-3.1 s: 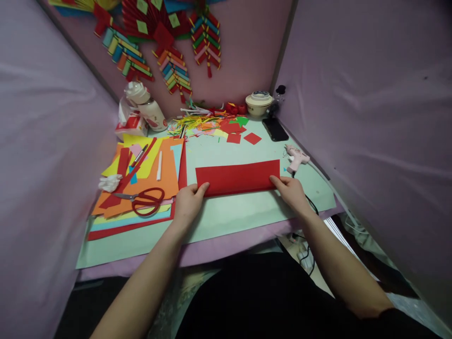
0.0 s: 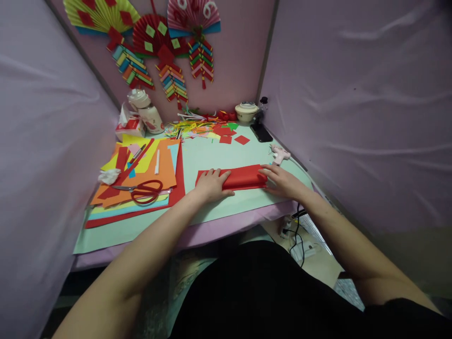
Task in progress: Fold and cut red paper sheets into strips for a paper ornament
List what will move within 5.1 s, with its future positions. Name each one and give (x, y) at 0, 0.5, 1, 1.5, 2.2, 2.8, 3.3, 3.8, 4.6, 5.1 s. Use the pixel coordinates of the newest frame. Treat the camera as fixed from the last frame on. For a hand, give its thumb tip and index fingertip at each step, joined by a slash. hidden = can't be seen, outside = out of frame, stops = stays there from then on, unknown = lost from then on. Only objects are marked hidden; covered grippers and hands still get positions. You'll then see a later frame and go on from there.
folded red paper sheets: (234, 178) (235, 186) (237, 192) (244, 162) (241, 164) (228, 152) (230, 153) (239, 166) (239, 205) (246, 217)
left hand: (235, 192)/(230, 171) (237, 207)/(231, 181) (236, 219)/(232, 185) (232, 188)/(224, 161) (245, 180)/(240, 169) (235, 165)/(229, 157) (236, 164)/(233, 162) (245, 176)/(243, 173) (248, 182)/(251, 178) (253, 198)/(251, 171)
right hand: (266, 186)/(258, 171) (268, 196)/(259, 181) (273, 199)/(269, 194) (272, 153)/(269, 154) (252, 124)/(250, 129) (220, 126)/(213, 109) (222, 135)/(215, 120) (227, 130)/(231, 126) (244, 168)/(247, 159) (272, 173)/(276, 169)

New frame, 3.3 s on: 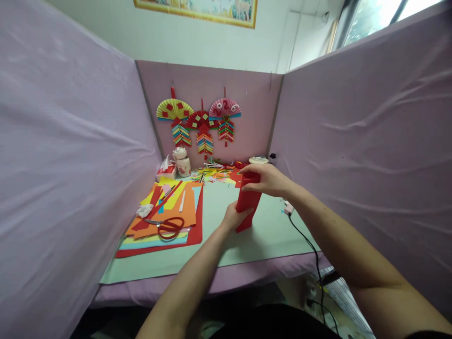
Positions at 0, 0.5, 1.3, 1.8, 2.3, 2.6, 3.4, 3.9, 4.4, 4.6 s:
folded red paper sheets: (248, 200) (255, 211) (256, 245) (262, 257) (268, 281) (270, 295) (272, 306) (267, 304) (280, 259) (280, 258)
left hand: (252, 209)/(249, 206) (260, 220)/(258, 217) (263, 225)/(266, 223) (267, 241)/(265, 216) (279, 261)/(275, 235) (279, 266)/(277, 241) (282, 271)/(283, 249) (281, 267)/(284, 247) (265, 284)/(269, 276) (261, 277)/(268, 275)
right hand: (244, 187)/(239, 177) (248, 184)/(250, 181) (260, 213)/(262, 207) (282, 219)/(284, 217) (290, 229)/(289, 233) (287, 236)/(289, 238) (288, 243)/(285, 242) (286, 239)/(283, 240) (306, 219)/(304, 218) (306, 218)/(305, 219)

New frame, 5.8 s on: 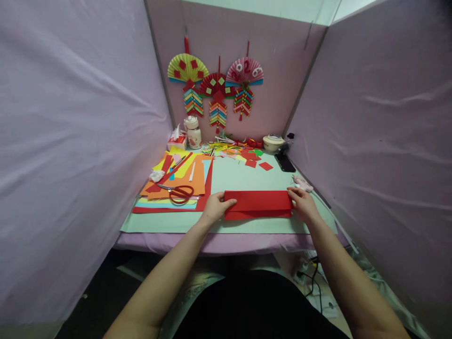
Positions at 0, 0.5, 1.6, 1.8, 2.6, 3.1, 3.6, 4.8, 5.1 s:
folded red paper sheets: (258, 204) (256, 207) (264, 206) (266, 206) (268, 208) (267, 206) stops
left hand: (238, 200)/(234, 201) (238, 203)/(235, 202) (241, 210)/(241, 211) (241, 213)/(242, 215) (242, 218)/(244, 221) (244, 217)/(249, 222) stops
right hand: (288, 189)/(288, 189) (239, 194)/(239, 197) (249, 192)/(248, 196) (244, 199)/(238, 192) (244, 202)/(243, 203) (242, 207)/(240, 207) stops

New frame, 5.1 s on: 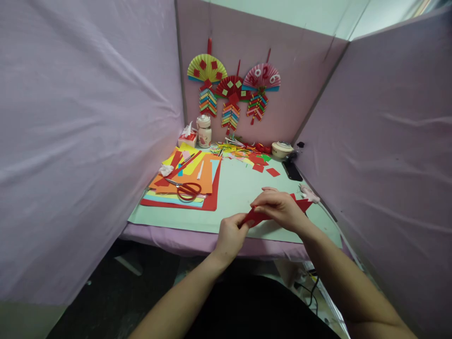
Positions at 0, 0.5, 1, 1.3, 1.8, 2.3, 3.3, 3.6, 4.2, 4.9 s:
folded red paper sheets: (277, 209) (276, 208) (276, 206) (278, 210) (278, 211) (278, 210) (278, 210) (282, 214) (282, 218) (282, 212)
left hand: (253, 219)/(257, 222) (254, 218)/(257, 219) (255, 213)/(257, 214) (257, 213)/(258, 214) (255, 212)/(257, 215) (254, 213)/(256, 214) (254, 213)/(256, 215) (256, 215)/(256, 218) (256, 211)/(257, 220) (252, 213)/(259, 208)
right hand: (254, 207)/(252, 210) (253, 207)/(252, 209) (256, 195)/(255, 198) (258, 192)/(256, 194) (256, 193)/(255, 195) (255, 195)/(254, 198) (255, 195)/(253, 199) (255, 196)/(253, 200) (251, 202)/(249, 207) (258, 206)/(256, 208)

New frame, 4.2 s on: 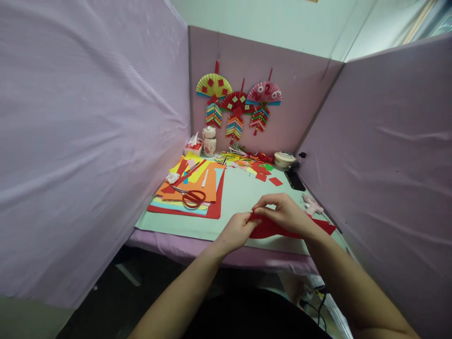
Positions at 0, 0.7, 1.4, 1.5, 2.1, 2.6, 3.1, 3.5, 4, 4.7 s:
folded red paper sheets: (285, 226) (285, 220) (285, 223) (285, 223) (286, 225) (283, 223) (284, 227) (280, 222) (276, 223) (268, 217)
left hand: (260, 219)/(261, 228) (256, 221)/(263, 217) (255, 224)/(262, 224) (255, 225)/(262, 227) (257, 225)/(262, 231) (255, 224)/(261, 222) (254, 217)/(256, 214) (246, 213)/(249, 211) (258, 225)/(258, 225) (242, 211)/(241, 214)
right hand: (256, 210)/(254, 214) (262, 214)/(260, 216) (259, 215)/(257, 218) (259, 215)/(257, 221) (256, 219)/(255, 225) (258, 219)/(256, 217) (260, 215)/(259, 219) (263, 214)/(262, 216) (265, 213)/(266, 214) (272, 215)/(271, 206)

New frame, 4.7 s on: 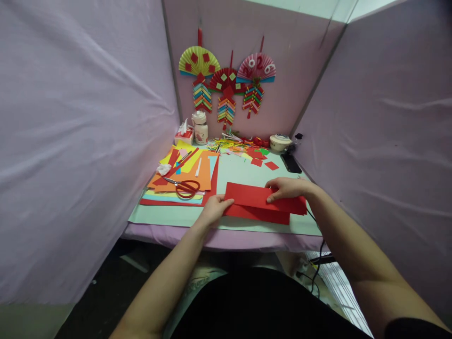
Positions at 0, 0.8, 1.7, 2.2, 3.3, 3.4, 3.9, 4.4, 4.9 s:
folded red paper sheets: (263, 202) (252, 195) (259, 190) (258, 190) (265, 190) (265, 190) (265, 194) (274, 190) (282, 199)
left hand: (236, 199)/(236, 201) (231, 194)/(228, 193) (233, 193)/(233, 191) (250, 194)/(250, 180) (254, 191)/(253, 188) (250, 193)/(250, 189) (245, 191)/(245, 189) (247, 190)/(248, 193) (258, 195)/(257, 193)
right hand: (267, 200)/(266, 191) (254, 203)/(250, 190) (264, 192)/(262, 179) (263, 192)/(264, 192) (270, 185)/(268, 189) (272, 185)/(271, 189) (264, 189)/(262, 189) (260, 187)/(258, 180) (263, 177)/(262, 181)

